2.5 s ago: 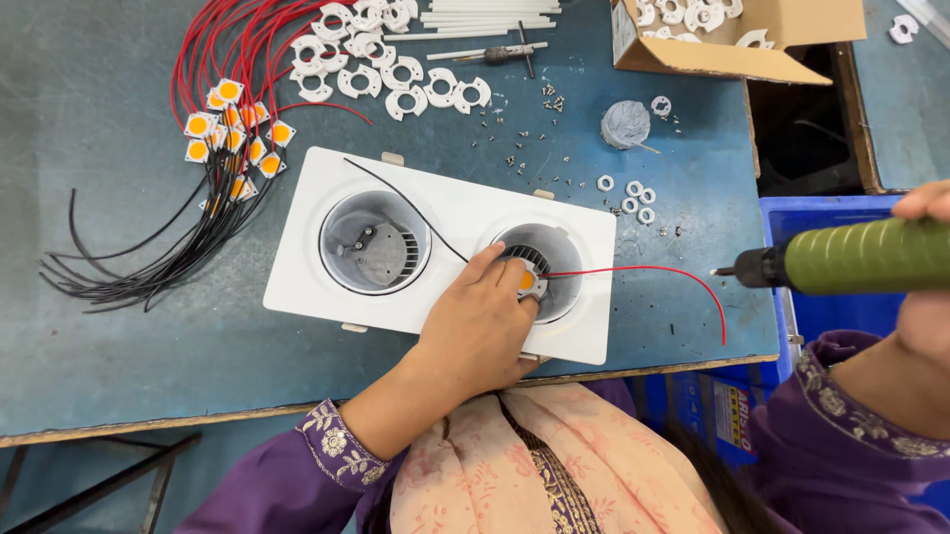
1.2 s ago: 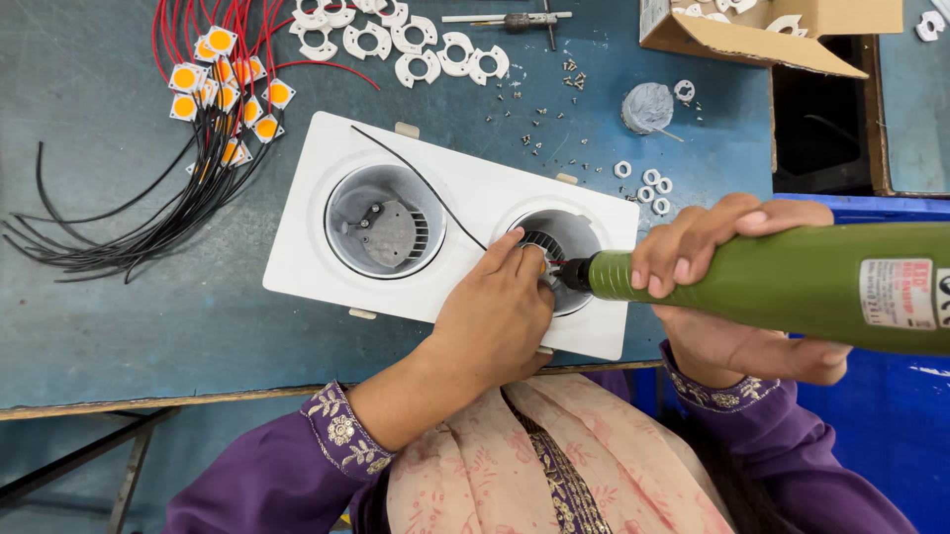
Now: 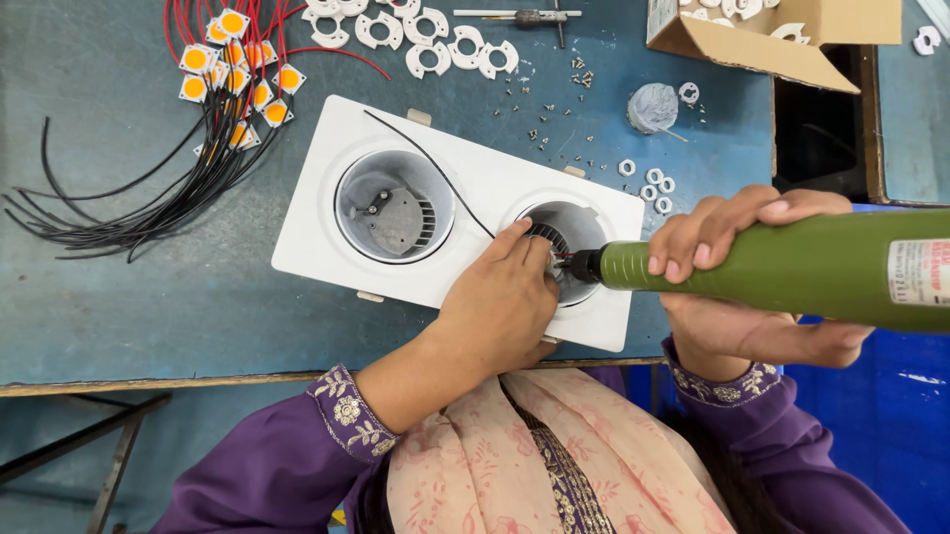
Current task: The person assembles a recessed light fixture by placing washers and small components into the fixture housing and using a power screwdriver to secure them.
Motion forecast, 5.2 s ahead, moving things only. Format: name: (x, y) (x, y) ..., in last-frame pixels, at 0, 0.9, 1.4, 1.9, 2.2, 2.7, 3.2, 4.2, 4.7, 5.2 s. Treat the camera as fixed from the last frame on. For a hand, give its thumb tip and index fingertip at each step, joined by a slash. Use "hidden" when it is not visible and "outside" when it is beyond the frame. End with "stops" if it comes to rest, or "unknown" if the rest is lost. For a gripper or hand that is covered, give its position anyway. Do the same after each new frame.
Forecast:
green power screwdriver: (794, 267) (796, 260) (796, 262) (795, 267) (797, 272) (772, 237) stops
right hand: (892, 341)/(767, 224) (888, 334)/(765, 220) (886, 342)/(766, 222) (885, 349)/(765, 224) (884, 350)/(771, 223) (855, 307)/(720, 200) (854, 311)/(715, 203) (847, 303)/(719, 196) (800, 286)/(718, 190) (808, 285)/(716, 197)

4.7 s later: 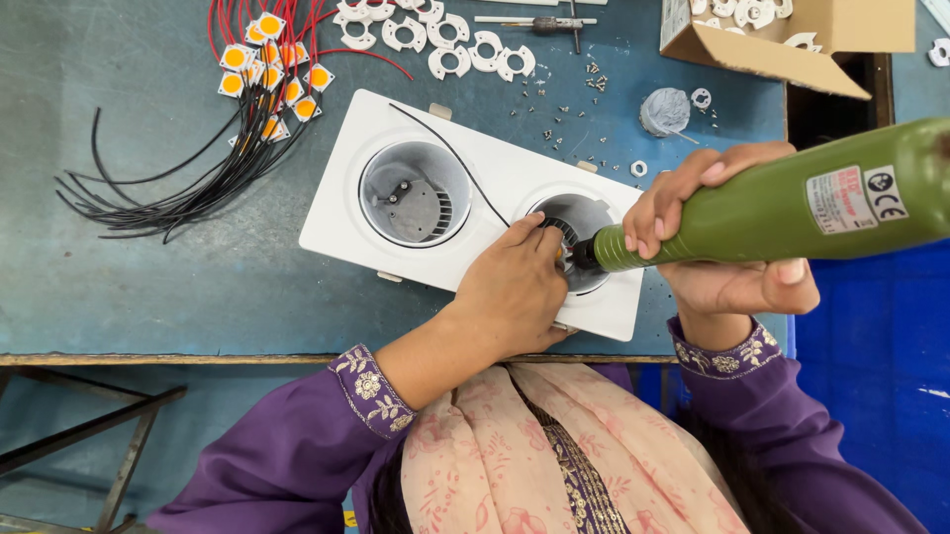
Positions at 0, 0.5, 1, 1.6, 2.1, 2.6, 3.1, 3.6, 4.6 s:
green power screwdriver: (764, 211) (767, 213) (782, 216) (785, 219) (754, 189) (745, 195) (941, 211) outside (878, 263)
white two-socket light fixture: (477, 217) (475, 217) (473, 217) (473, 217) (473, 215) (473, 215) (473, 216) (488, 213) (487, 237)
left hand: (563, 337)/(534, 287) (558, 337)/(533, 288) (557, 337)/(532, 288) (557, 337)/(533, 289) (558, 336)/(532, 284) (562, 334)/(533, 280) (561, 336)/(540, 278) (541, 328)/(545, 262) (544, 331)/(552, 210)
right hand: (798, 260)/(721, 175) (805, 259)/(719, 182) (831, 263)/(740, 177) (830, 264)/(740, 189) (795, 230)/(698, 166) (775, 239)/(686, 177) outside/(943, 130) outside (558, 357)/(567, 265)

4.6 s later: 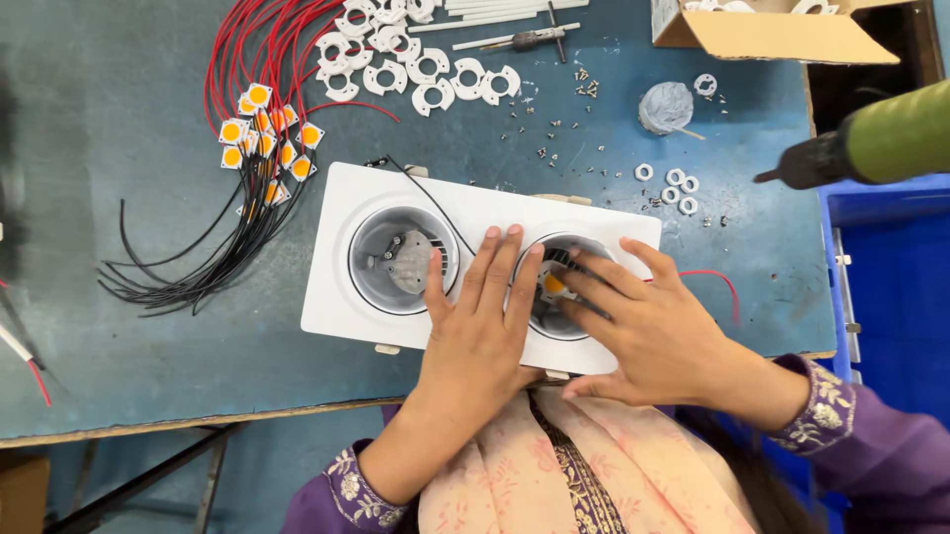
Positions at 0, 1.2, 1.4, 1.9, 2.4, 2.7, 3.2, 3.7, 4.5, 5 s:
green power screwdriver: (908, 133) (908, 133) (908, 133) (908, 133) (908, 133) (908, 133) (908, 133) (908, 133) outside outside
white two-socket light fixture: (481, 271) (480, 262) (481, 263) (475, 260) (479, 249) (483, 243) (480, 263) stops
small metal screw: hidden hidden hidden hidden (720, 217) (715, 212) (664, 249) (573, 313) (581, 313) (567, 278)
left hand: (548, 362)/(534, 246) (545, 364)/(538, 245) (547, 362)/(539, 245) (570, 379)/(543, 238) (591, 377)/(562, 236) (591, 357)/(584, 243) (582, 337)/(593, 288) (560, 306)/(574, 299) (563, 309)/(559, 302) (554, 284)/(557, 267)
right hand: (561, 393)/(565, 294) (553, 370)/(551, 280) (548, 373)/(551, 280) outside (727, 224)/(730, 212) (720, 217)/(727, 214) (906, 307)/(913, 303) (586, 323)/(595, 313) outside outside

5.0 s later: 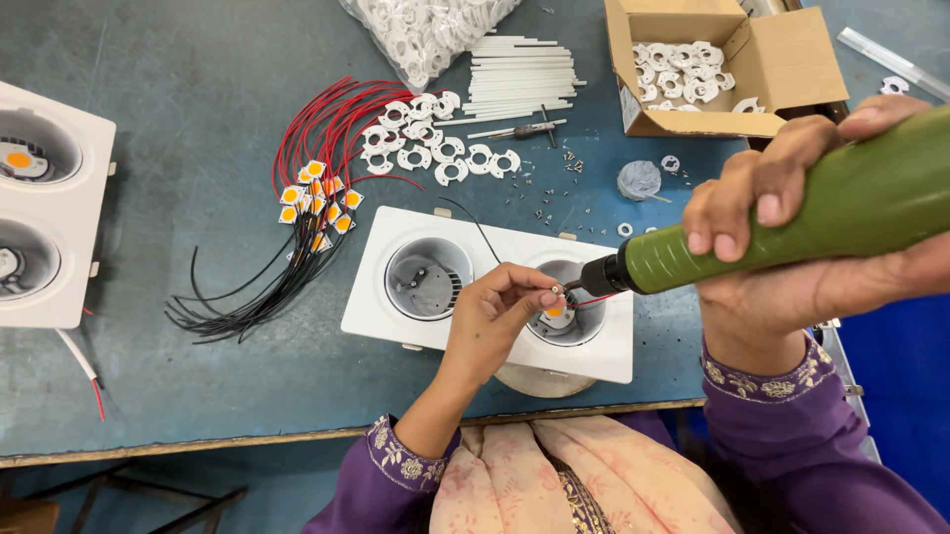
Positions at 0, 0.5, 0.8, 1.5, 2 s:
green power screwdriver: (816, 208) (788, 208) (774, 216) (722, 221) (688, 240)
left hand: (548, 293)/(551, 283) (549, 295)/(545, 273) (551, 295)/(546, 266) (545, 283)/(549, 250) (540, 302)/(538, 284)
right hand: outside/(823, 167) outside/(784, 171) (938, 268)/(773, 178) (740, 267)/(679, 200) (695, 281)/(646, 215)

